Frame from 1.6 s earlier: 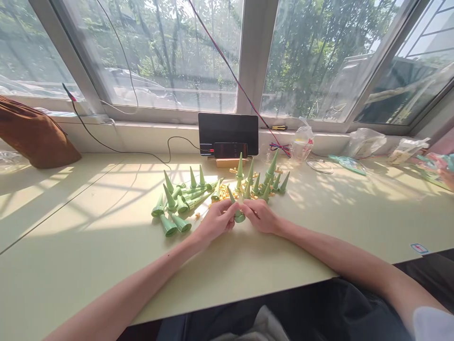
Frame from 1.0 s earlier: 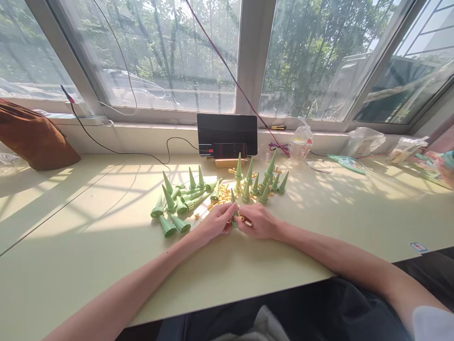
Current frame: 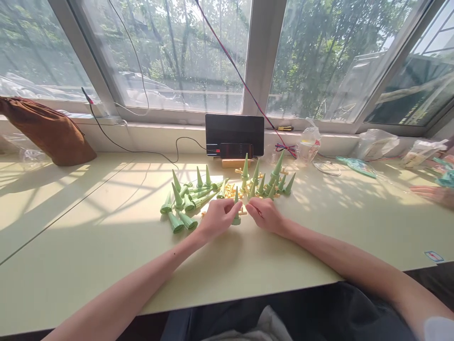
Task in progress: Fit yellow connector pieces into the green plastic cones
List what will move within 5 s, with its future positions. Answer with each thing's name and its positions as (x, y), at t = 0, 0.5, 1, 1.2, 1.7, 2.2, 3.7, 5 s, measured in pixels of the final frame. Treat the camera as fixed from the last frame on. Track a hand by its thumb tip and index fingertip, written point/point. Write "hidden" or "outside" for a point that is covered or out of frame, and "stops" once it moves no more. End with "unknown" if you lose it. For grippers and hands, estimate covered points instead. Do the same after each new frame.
green plastic cone: (236, 210) (230, 217) (229, 216) (229, 216) (229, 216) (229, 216) (229, 216) (230, 201)
small yellow connector piece: hidden hidden hidden hidden hidden (235, 193) (241, 200) (240, 203)
left hand: (242, 203)/(226, 215) (233, 204)/(220, 216) (215, 195)/(208, 204) (214, 204)/(205, 210) (200, 214)/(207, 215) (226, 202)/(234, 204) (237, 204)/(233, 213) (239, 206)/(240, 204)
right hand: (248, 206)/(258, 215) (244, 204)/(255, 213) (244, 204)/(252, 212) (244, 204)/(251, 212) (244, 205)/(248, 212) (245, 203)/(244, 205) (251, 201)/(250, 206) (248, 207)/(240, 208)

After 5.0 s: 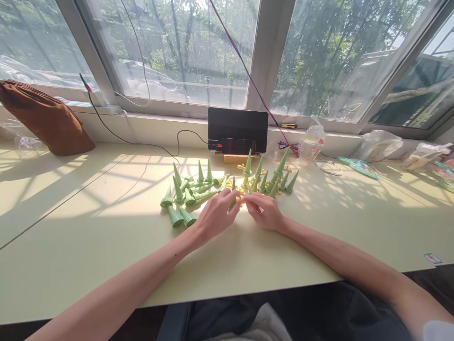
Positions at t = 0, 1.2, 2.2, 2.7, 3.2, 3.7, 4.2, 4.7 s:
right hand: (249, 204)/(241, 204) (248, 202)/(242, 202) (247, 201)/(243, 199) (247, 200)/(244, 198) (246, 199)/(243, 200) (246, 199)/(250, 209) (245, 201)/(256, 210) (245, 201)/(255, 210)

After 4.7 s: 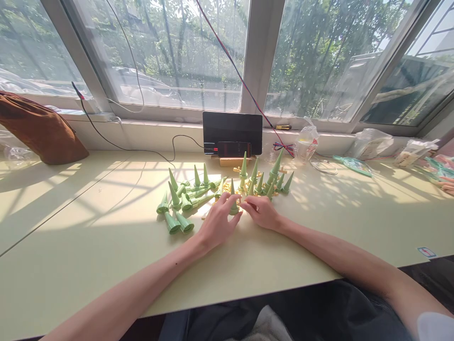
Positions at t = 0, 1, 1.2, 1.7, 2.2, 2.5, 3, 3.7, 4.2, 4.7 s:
right hand: (242, 204)/(253, 212) (242, 204)/(256, 213) (242, 204)/(250, 214) (244, 204)/(248, 212) (243, 203)/(245, 210) (242, 204)/(242, 205) (244, 202)/(250, 213) (243, 204)/(251, 214) (241, 205)/(240, 205) (243, 204)/(250, 213)

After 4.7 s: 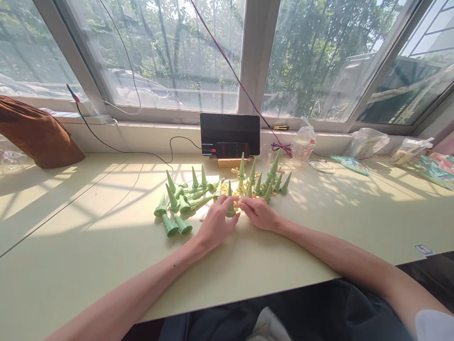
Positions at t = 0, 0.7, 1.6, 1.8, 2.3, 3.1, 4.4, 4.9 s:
right hand: (242, 205)/(249, 214) (240, 206)/(240, 209) (239, 207)/(238, 207) (240, 207)/(239, 208) (241, 206)/(241, 211) stops

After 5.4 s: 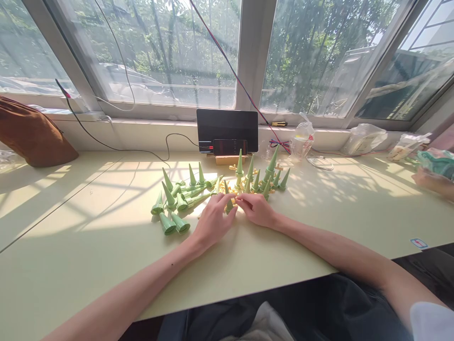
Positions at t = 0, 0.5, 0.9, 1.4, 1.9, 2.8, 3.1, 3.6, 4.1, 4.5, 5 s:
left hand: (234, 207)/(238, 198) (231, 208)/(238, 194) (234, 205)/(225, 180) (236, 204)/(234, 203) (235, 202)/(233, 204) (235, 204)/(232, 206) (235, 203)/(232, 206) (236, 204)/(232, 207) (237, 208)/(234, 204) stops

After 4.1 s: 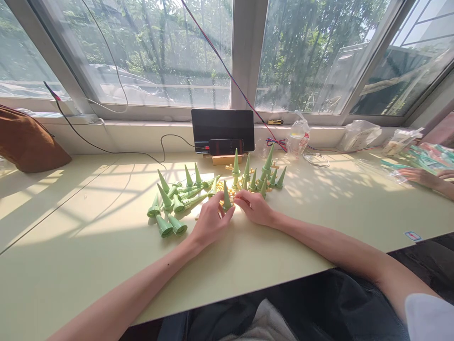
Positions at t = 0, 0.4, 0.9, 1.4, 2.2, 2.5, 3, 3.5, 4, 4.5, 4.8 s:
green plastic cone: (226, 199) (227, 199) (227, 199) (230, 199) (234, 204) (230, 202) (226, 200) stops
left hand: (234, 208)/(232, 204) (234, 207)/(233, 203) (233, 207)/(233, 201) (235, 209)/(235, 200) (234, 214)/(237, 201) (230, 210)/(233, 203) (228, 209)/(227, 196) (230, 202)/(226, 202) (241, 223)/(235, 233) stops
right hand: (236, 200)/(236, 205) (236, 200)/(237, 204) (236, 200)/(238, 204) (241, 195)/(238, 196) (240, 196)/(239, 200) (241, 194)/(238, 198) (239, 194)/(238, 197) (240, 195)/(237, 195) (240, 201)/(233, 198) (240, 203)/(228, 197) (240, 203)/(229, 201)

